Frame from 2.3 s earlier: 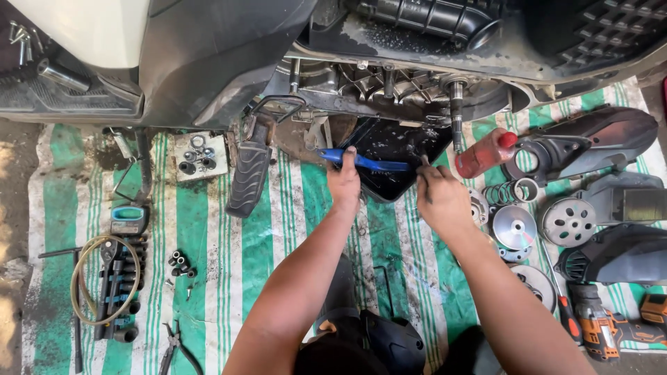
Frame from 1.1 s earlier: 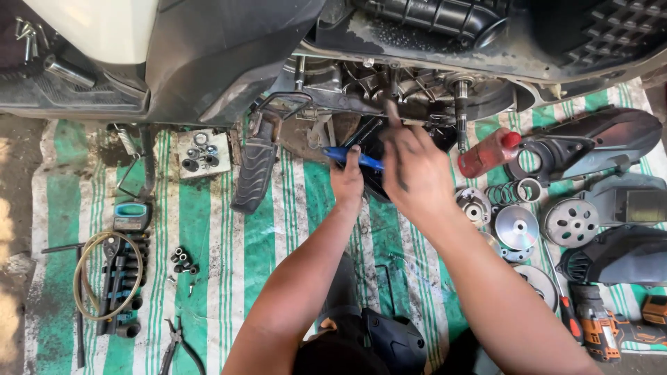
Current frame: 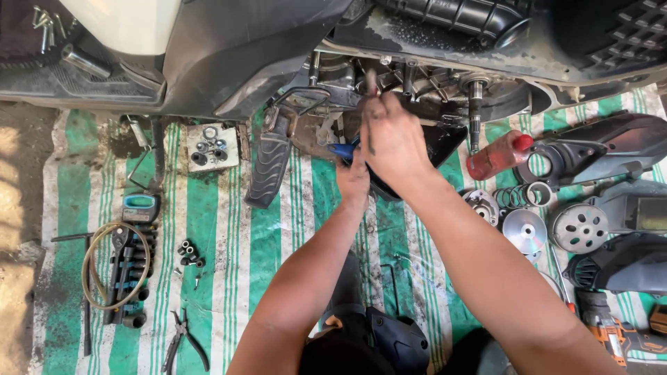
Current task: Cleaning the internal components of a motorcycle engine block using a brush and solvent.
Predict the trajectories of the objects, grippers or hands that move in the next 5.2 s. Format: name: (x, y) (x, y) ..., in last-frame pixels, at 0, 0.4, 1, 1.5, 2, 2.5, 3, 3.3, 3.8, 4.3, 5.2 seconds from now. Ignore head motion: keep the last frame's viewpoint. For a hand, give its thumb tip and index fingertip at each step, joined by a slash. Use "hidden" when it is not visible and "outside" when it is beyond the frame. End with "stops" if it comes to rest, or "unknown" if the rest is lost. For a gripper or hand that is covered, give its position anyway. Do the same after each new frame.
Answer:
red-handled paintbrush: (372, 85) (420, 155) (380, 99) (375, 92) (369, 98) (370, 89) (380, 129) (452, 158) (427, 164) (416, 99) (439, 164)
blue-handled brush: (346, 152) (370, 161) (352, 155) (346, 152) (344, 154) (342, 152) (360, 159) (374, 164) stops
black plastic tray: (429, 146) (401, 153) (429, 144) (430, 143) (429, 145) (426, 144) (413, 142) (406, 155) (406, 156) (388, 152) (406, 154)
right hand: (367, 118)/(370, 115) (412, 174)/(412, 170) (379, 133)/(376, 126) (369, 123)/(369, 120) (365, 130)/(367, 125) (358, 127)/(361, 118) (379, 162)/(372, 152) (449, 179)/(450, 157) (428, 194)/(428, 172) (412, 125)/(417, 104) (440, 188)/(437, 172)

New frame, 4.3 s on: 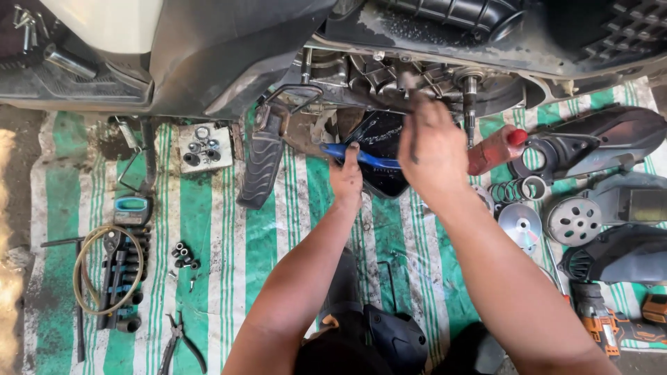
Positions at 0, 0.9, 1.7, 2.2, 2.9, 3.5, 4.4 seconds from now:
red-handled paintbrush: (411, 92) (435, 158) (392, 94) (428, 99) (449, 90) (433, 174) (442, 122)
black plastic tray: (384, 146) (401, 148) (377, 144) (398, 145) (402, 147) (404, 150) (397, 148)
right hand: (407, 118)/(411, 97) (436, 181)/(433, 165) (381, 117)/(389, 110) (432, 112)/(430, 105) (458, 108)/(453, 95) (426, 177)/(425, 166) (436, 124)/(440, 102)

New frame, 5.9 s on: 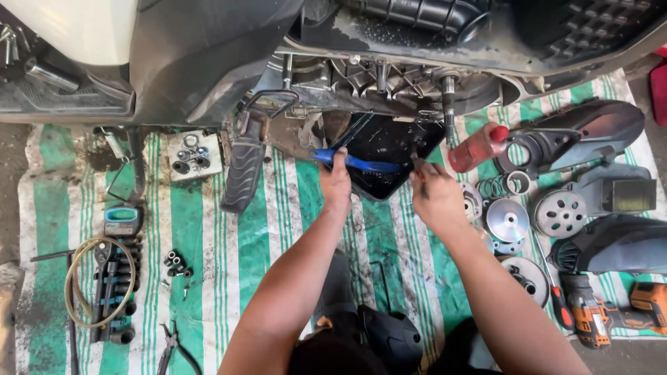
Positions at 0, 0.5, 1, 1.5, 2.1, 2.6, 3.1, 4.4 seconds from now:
red-handled paintbrush: (417, 165) (473, 116) (447, 109) (421, 120) (422, 157) (494, 111) (496, 117) (437, 169)
blue-handled brush: (356, 162) (359, 161) (361, 162) (360, 162) (360, 160) (364, 162) (371, 161) (373, 165)
black plastic tray: (388, 151) (389, 151) (390, 153) (388, 151) (390, 151) (397, 153) (403, 153) (402, 155)
left hand: (348, 147)/(340, 151) (351, 146)/(344, 150) (353, 148)/(344, 152) (355, 146)/(346, 152) (355, 147)/(345, 151) (362, 145)/(351, 149) (368, 146)/(356, 150) (367, 149)/(356, 154)
right hand: (412, 176)/(414, 165) (466, 130)/(471, 110) (438, 132)/(447, 112) (420, 134)/(423, 116) (416, 169)/(420, 156) (492, 129)/(496, 106) (490, 140)/(494, 119) (434, 179)/(433, 169)

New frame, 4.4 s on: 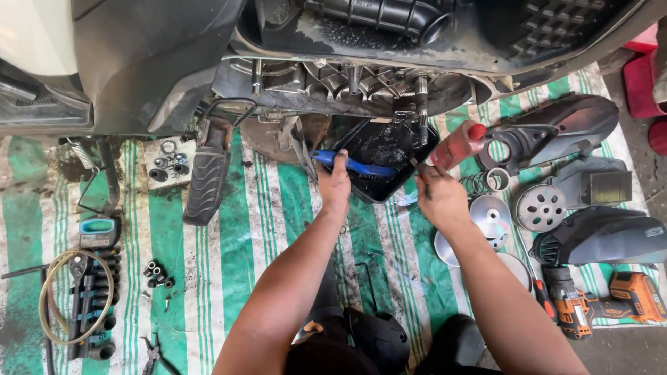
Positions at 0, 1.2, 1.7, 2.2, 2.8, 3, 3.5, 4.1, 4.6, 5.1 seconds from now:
red-handled paintbrush: (418, 168) (448, 125) (425, 164) (461, 116) (454, 120) (446, 118) (424, 164) (383, 104) (414, 153) (338, 105)
blue-handled brush: (354, 166) (354, 165) (354, 166) (355, 165) (352, 163) (352, 162) (354, 163) (348, 161) (351, 161) (343, 158)
black plastic tray: (384, 155) (384, 153) (386, 154) (386, 153) (383, 153) (385, 150) (387, 153) (369, 149) (379, 149) (360, 142)
right hand: (415, 178)/(415, 168) (449, 137)/(450, 122) (424, 171)/(425, 169) (464, 135)/(464, 117) (462, 145)/(461, 128) (454, 138)/(452, 122) (421, 181)/(424, 169) (379, 137)/(379, 103) (409, 174)/(413, 155) (342, 138)/(342, 114)

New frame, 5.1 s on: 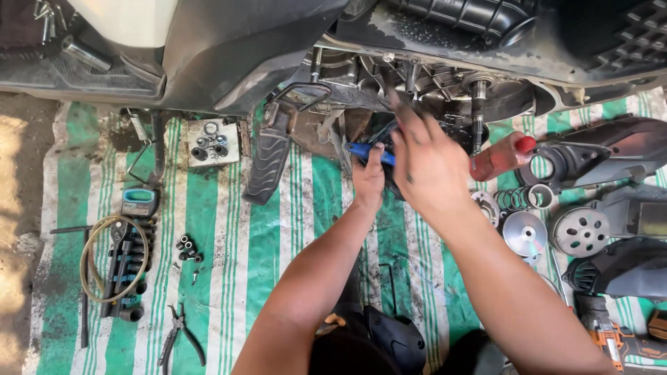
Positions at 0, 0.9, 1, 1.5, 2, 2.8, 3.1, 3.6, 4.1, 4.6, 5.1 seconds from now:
red-handled paintbrush: (394, 100) (333, 115) (312, 112) (374, 112) (373, 104) (454, 158) (434, 185) (403, 104) (387, 96) (450, 160) (423, 106)
blue-handled brush: (381, 155) (403, 163) (394, 159) (367, 153) (358, 151) (386, 160) (387, 161) (376, 157) (357, 150) (383, 162) (382, 161)
black plastic tray: (401, 141) (421, 149) (425, 151) (433, 151) (434, 149) (417, 151) (418, 151) (390, 144) (445, 144) (413, 154) (403, 151)
left hand: (387, 141)/(378, 146) (382, 140)/(370, 136) (384, 141)/(372, 141) (385, 142)/(380, 145) (370, 133)/(382, 126) (382, 141)/(372, 144) (382, 145)/(370, 147) (382, 140)/(370, 144) (370, 145)/(366, 145) (379, 145)/(367, 148) (382, 142)/(371, 146)
right hand: (393, 134)/(396, 109) (331, 140)/(331, 138) (305, 128)/(310, 115) (390, 147)/(393, 138) (370, 127)/(369, 113) (448, 171)/(451, 159) (425, 186)/(426, 172) (401, 117)/(403, 105) (382, 124)/(393, 120) (442, 178)/(449, 166) (413, 138)/(420, 113)

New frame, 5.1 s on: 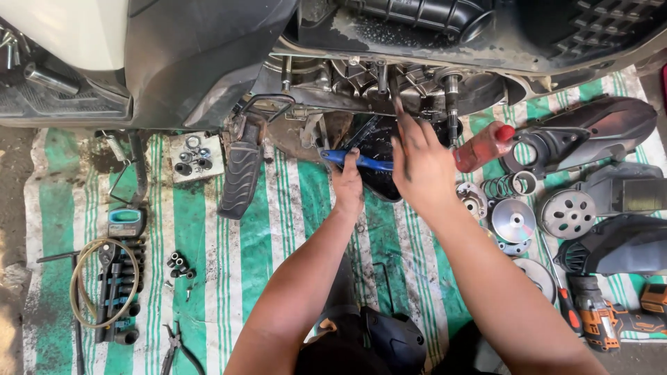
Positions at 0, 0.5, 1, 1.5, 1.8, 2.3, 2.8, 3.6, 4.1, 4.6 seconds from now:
red-handled paintbrush: (398, 106) (399, 104) (438, 152) (391, 114) (395, 106) (426, 155) (360, 109) (430, 159) (403, 111) (436, 107)
blue-handled brush: (366, 162) (365, 160) (372, 164) (362, 165) (359, 164) (362, 164) (339, 159) (365, 165) stops
black plastic tray: (386, 151) (383, 150) (400, 152) (383, 148) (382, 148) (393, 152) (408, 143) (394, 152) (384, 152) (392, 152)
right hand: (392, 138)/(396, 113) (397, 129)/(402, 108) (431, 175)/(437, 163) (386, 156)/(389, 120) (389, 149)/(390, 122) (420, 174)/(424, 157) (359, 146)/(356, 122) (425, 191)/(426, 171) (397, 146)/(397, 118) (431, 130)/(436, 105)

